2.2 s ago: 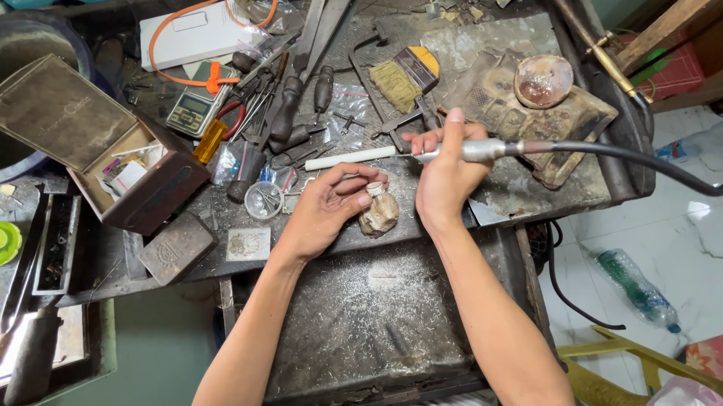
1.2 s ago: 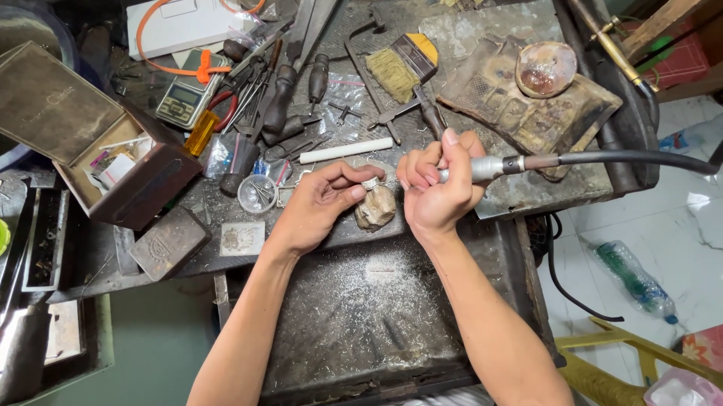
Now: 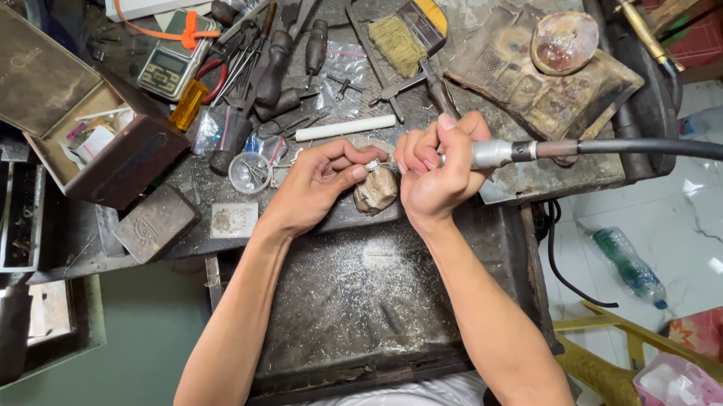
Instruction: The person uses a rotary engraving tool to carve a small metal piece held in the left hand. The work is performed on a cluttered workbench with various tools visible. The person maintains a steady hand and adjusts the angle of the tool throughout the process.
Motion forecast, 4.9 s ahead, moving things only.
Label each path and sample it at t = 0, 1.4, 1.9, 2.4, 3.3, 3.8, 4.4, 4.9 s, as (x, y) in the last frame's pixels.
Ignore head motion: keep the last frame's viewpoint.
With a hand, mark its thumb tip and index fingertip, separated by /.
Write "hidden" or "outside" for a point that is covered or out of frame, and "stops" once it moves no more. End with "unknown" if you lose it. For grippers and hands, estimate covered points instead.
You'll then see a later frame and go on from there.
silver rotary engraving handpiece with black flexible shaft: (487, 155) (478, 158) (475, 161) (490, 153) (496, 120) (497, 118) (487, 113) (484, 109)
left hand: (371, 171)/(376, 165) (369, 170)/(374, 164) (369, 169)/(374, 163) (368, 170)/(378, 160) (355, 151)/(375, 144) stops
right hand: (442, 116)/(448, 150) (428, 122)/(437, 151) (425, 124)/(434, 152) (441, 116)/(448, 147) (462, 82)/(462, 111) (460, 81)/(462, 110) (454, 74)/(451, 102) (454, 71)/(452, 100)

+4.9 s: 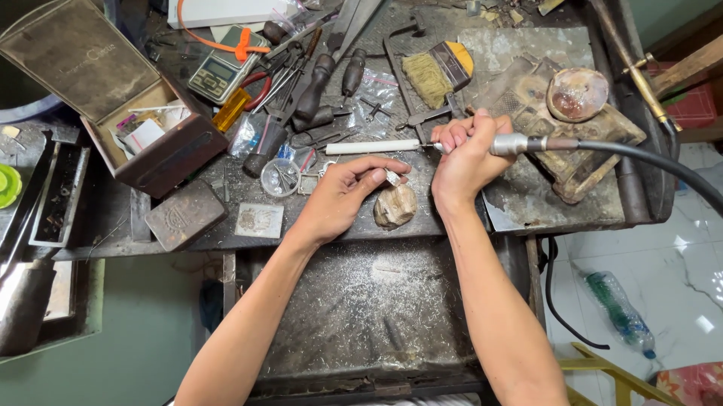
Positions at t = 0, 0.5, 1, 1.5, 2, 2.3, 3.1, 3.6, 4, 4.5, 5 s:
silver rotary engraving handpiece with black flexible shaft: (505, 144) (520, 154) (513, 176) (509, 179) (504, 185) (501, 186) (500, 185) (500, 190) (525, 168) (497, 136) (537, 159)
left hand: (385, 168)/(405, 162) (387, 173)/(399, 159) (395, 186)/(397, 178) (396, 188)/(399, 183) (396, 186)/(398, 186) (396, 186)/(397, 186) (397, 186)/(398, 184) (396, 186)/(398, 184) (391, 184)/(401, 176) stops
right hand: (481, 108)/(477, 133) (489, 115)/(486, 143) (473, 141)/(478, 171) (466, 143)/(473, 174) (459, 150)/(464, 177) (454, 149)/(459, 179) (453, 151)/(457, 181) (454, 152)/(459, 182) (480, 132)/(484, 161) (464, 102)/(464, 128) (497, 116)/(495, 149)

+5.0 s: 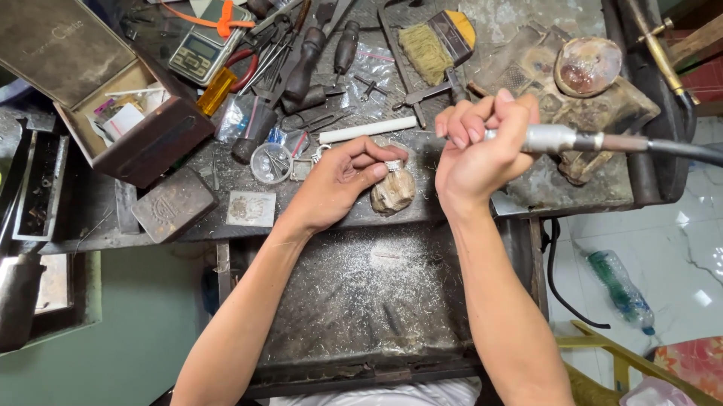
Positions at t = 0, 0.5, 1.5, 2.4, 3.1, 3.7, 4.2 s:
silver rotary engraving handpiece with black flexible shaft: (543, 139) (518, 174) (500, 175) (505, 175) (507, 116) (529, 140) (517, 168)
right hand: (501, 92)/(498, 128) (473, 135)/(475, 167) (453, 136)/(458, 166) (456, 136)/(462, 167) (467, 83)/(469, 109) (486, 104)/(483, 135) (470, 131)/(473, 161)

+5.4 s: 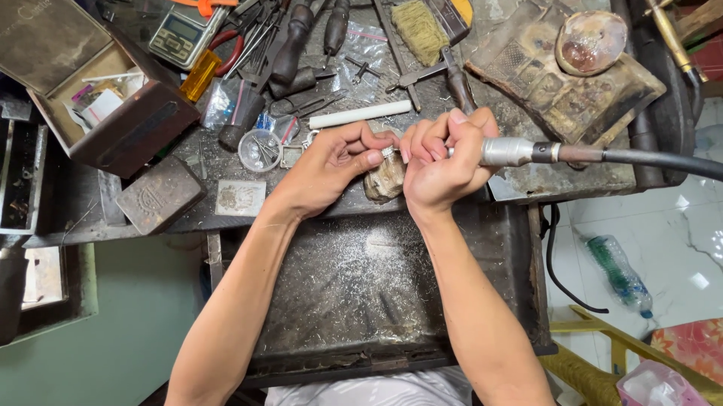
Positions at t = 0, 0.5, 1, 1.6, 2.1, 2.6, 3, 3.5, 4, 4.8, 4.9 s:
silver rotary engraving handpiece with black flexible shaft: (504, 152) (504, 149) (504, 147) (507, 143) (518, 107) (528, 109) (522, 102) (495, 99) (528, 126) (504, 158) (500, 163)
left hand: (384, 156)/(385, 155) (383, 154)/(386, 152) (385, 155)/(385, 155) (385, 154)/(386, 155) (382, 156)/(388, 152) (388, 158)/(394, 145) (394, 164)/(400, 148) (389, 157)/(394, 144) (386, 153)/(392, 136) (387, 151)/(391, 148) (386, 151)/(392, 149)
right hand: (452, 112)/(457, 144) (449, 111)/(456, 143) (447, 112)/(456, 143) (455, 110)/(460, 139) (481, 68)/(482, 92) (493, 65)/(486, 95) (487, 58)/(479, 88) (462, 59)/(457, 90) (498, 78)/(481, 115) (461, 114)/(461, 146) (454, 117)/(453, 149)

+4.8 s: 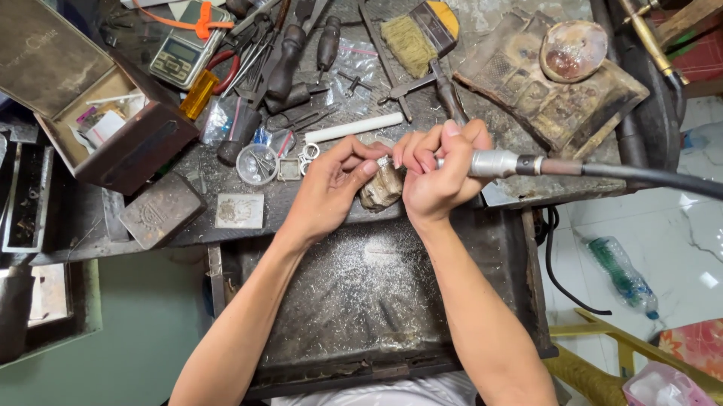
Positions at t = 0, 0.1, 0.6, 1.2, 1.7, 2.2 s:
silver rotary engraving handpiece with black flexible shaft: (490, 164) (486, 169) (488, 172) (490, 163) (492, 156) (505, 159)
right hand: (448, 123)/(449, 153) (441, 126)/(441, 157) (436, 134)/(444, 159) (434, 130)/(446, 153) (434, 126)/(446, 149) (450, 126)/(457, 150)

